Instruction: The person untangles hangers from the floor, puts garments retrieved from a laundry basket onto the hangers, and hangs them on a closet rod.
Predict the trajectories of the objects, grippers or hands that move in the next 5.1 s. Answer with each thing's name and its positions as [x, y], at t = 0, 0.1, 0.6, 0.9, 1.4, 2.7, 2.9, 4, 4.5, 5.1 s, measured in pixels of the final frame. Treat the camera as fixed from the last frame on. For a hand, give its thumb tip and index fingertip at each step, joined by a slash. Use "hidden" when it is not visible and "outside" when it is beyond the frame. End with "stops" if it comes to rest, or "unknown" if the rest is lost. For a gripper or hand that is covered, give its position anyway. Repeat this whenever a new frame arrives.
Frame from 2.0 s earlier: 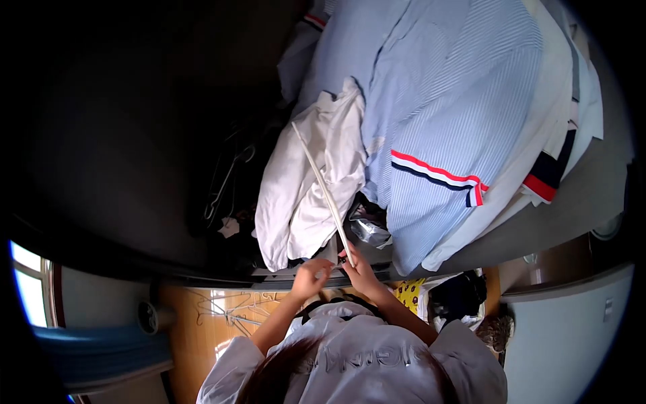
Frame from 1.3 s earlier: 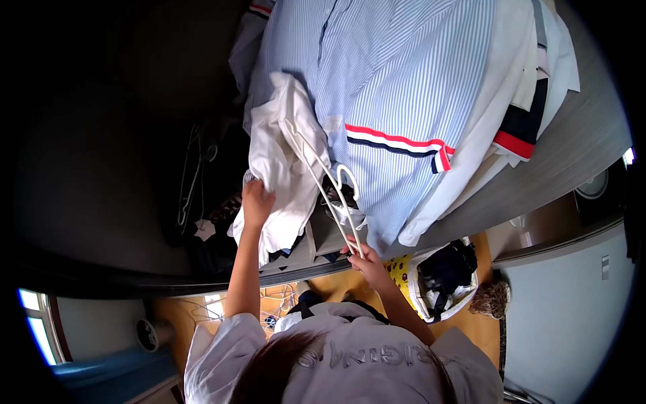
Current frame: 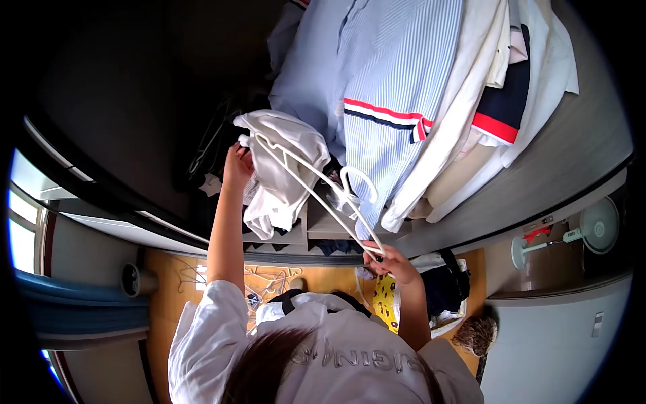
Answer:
white long-sleeved shirt: [283, 172] [282, 173] [241, 176] [237, 217] [240, 214] [253, 218] [252, 220] [247, 235] [240, 233] [256, 244]
thin white plastic hanger: [318, 192] [309, 189] [307, 206] [310, 190] [320, 211] [314, 224] [300, 224] [286, 232] stops
left hand: [240, 144]/[249, 145] [246, 146]/[253, 150] [205, 129]/[213, 129] [225, 148]/[226, 150] [241, 173]/[239, 161] [220, 174]/[221, 160] [211, 175]/[213, 164] [226, 192]/[214, 186] [208, 194]/[203, 185] [248, 214]/[235, 194]
right hand: [375, 263]/[363, 244] [364, 256]/[352, 239] [380, 273]/[359, 252] [393, 268]/[357, 259] [386, 266]/[362, 262] [381, 280]/[364, 262] [368, 276]/[351, 258] [344, 270]/[330, 259] stops

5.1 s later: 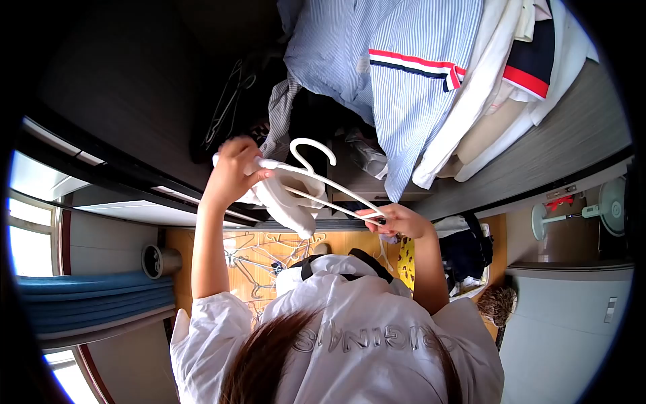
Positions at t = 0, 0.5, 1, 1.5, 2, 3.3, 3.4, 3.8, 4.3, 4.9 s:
white long-sleeved shirt: [286, 202] [290, 214] [299, 208] [312, 209] [313, 225] [300, 198] [298, 195] [298, 196] [305, 173] [346, 149]
thin white plastic hanger: [313, 187] [323, 186] [306, 168] [292, 182] [304, 197] [319, 167] [329, 151] [309, 147] [283, 98] [335, 48]
left hand: [275, 171]/[259, 151] [312, 186]/[295, 172] [288, 171]/[263, 166] [263, 201]/[244, 199] [305, 209]/[290, 201] [244, 179]/[237, 189] [228, 174]/[215, 184] [267, 159]/[248, 146] [260, 94]/[251, 83] [271, 57]/[243, 39]
right hand: [378, 226]/[359, 216] [388, 199]/[362, 203] [324, 190]/[321, 179] [388, 163]/[386, 163] [331, 198]/[331, 190] [354, 172]/[365, 160] [361, 164]/[379, 156] [343, 171]/[361, 165] [374, 200]/[382, 192] [429, 167]/[419, 162]

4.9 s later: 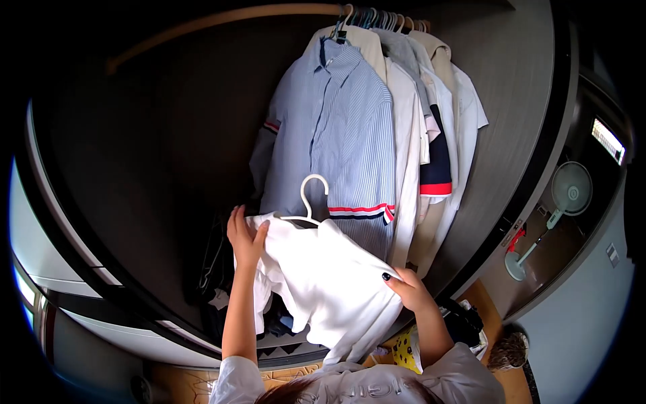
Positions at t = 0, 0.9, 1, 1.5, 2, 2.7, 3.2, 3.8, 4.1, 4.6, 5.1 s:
white long-sleeved shirt: [328, 283] [269, 280] [264, 254] [249, 256] [301, 256] [333, 170] [316, 134] [320, 160] [335, 162] stops
thin white plastic hanger: [309, 217] [222, 245] [211, 249] [255, 215] [311, 169] [328, 50] [323, 23] hidden hidden hidden hidden
left hand: [264, 223]/[242, 208] [215, 292]/[213, 308] [220, 298]/[226, 307] [293, 270]/[288, 279] [336, 242]/[316, 209] [370, 294]/[353, 263] [351, 283]/[337, 260] [345, 306]/[332, 288] [336, 323]/[325, 309] [301, 347]/[299, 343] [262, 363]/[261, 360]
right hand: [383, 278]/[376, 278] [301, 243]/[310, 214] [275, 300]/[275, 268] [305, 318]/[299, 297] [368, 248]/[369, 244] [384, 98]/[387, 96] [357, 43]/[366, 42] [325, 130]/[320, 106] [351, 228]/[350, 207] [279, 342]/[278, 333] [271, 349]/[269, 341]

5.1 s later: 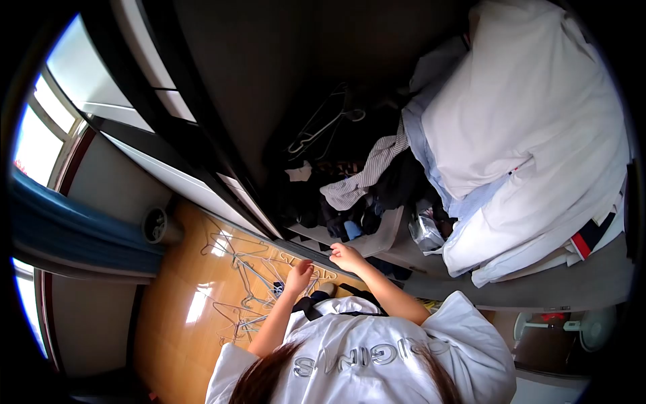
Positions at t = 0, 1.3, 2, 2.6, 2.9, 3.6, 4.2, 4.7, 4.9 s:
navy garment with white piping: [445, 329] [445, 329] [445, 329] [445, 329] [445, 329] [445, 329] [445, 329] [427, 332] [436, 334]
left hand: [312, 267]/[311, 263] [425, 337]/[431, 332] [449, 352]/[451, 347] [419, 334]/[419, 329] [419, 335]/[421, 331] [381, 312]/[383, 310] [381, 316]/[384, 315] stops
right hand: [330, 257]/[332, 247] [419, 362]/[418, 363] [446, 364]/[448, 362] [446, 351]/[453, 348] [442, 351]/[447, 348] [435, 344]/[441, 347] stops

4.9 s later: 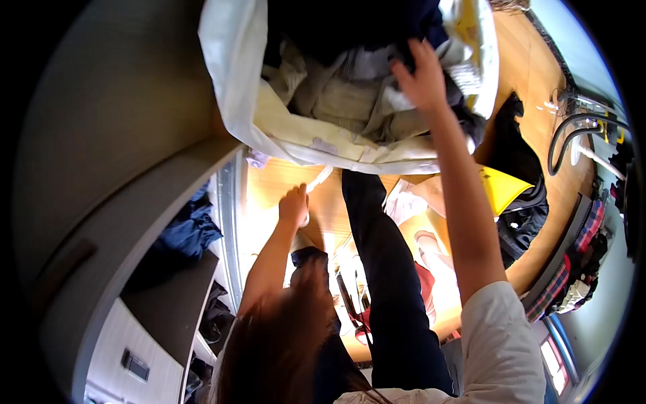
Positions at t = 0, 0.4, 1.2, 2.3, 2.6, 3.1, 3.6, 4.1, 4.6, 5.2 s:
navy garment with white piping: [353, 22] outside hidden hidden hidden hidden hidden hidden hidden hidden
thick white plastic hanger: [311, 188] [315, 270] hidden hidden hidden hidden hidden hidden hidden hidden
left hand: [307, 195]/[303, 189] [319, 269]/[311, 255] unknown
right hand: [393, 63]/[410, 39] [582, 133]/[598, 84] unknown

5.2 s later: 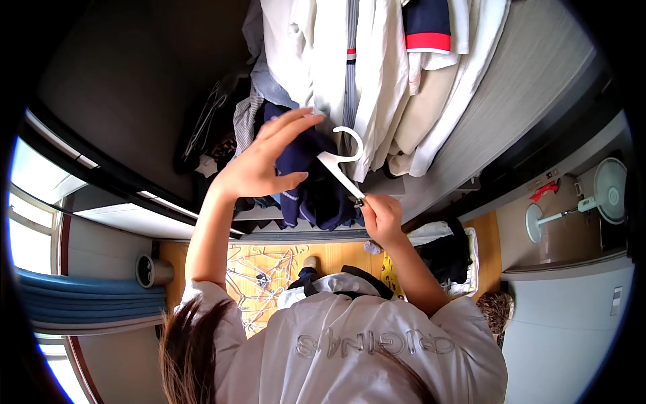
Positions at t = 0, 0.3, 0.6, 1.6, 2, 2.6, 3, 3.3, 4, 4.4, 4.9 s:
navy garment with white piping: [313, 177] [316, 174] [310, 169] [260, 232] [229, 242] [227, 179] [237, 172] [229, 187] [241, 171] [237, 163] [248, 157]
thick white plastic hanger: [333, 162] [347, 162] [369, 159] [256, 208] [197, 212] [221, 194] [228, 171] [234, 172] [222, 142] [229, 123] [226, 123]
left hand: [302, 169]/[321, 124] [285, 127]/[289, 112] [274, 112]/[247, 75] [238, 227]/[233, 210] [191, 231]/[183, 219] [208, 209]/[205, 200] [216, 185]/[213, 182] [226, 187]/[224, 182] [207, 156]/[205, 144] [201, 140]/[197, 128] [213, 136]/[208, 126]
right hand: [362, 204]/[364, 200] [381, 197]/[382, 193] [393, 197]/[394, 193] [298, 206]/[296, 184] [280, 206]/[275, 202] [266, 147]/[265, 141] [276, 136]/[278, 127] [249, 162]/[247, 151] [272, 143]/[271, 131] [283, 123]/[286, 114] [301, 136]/[306, 126]

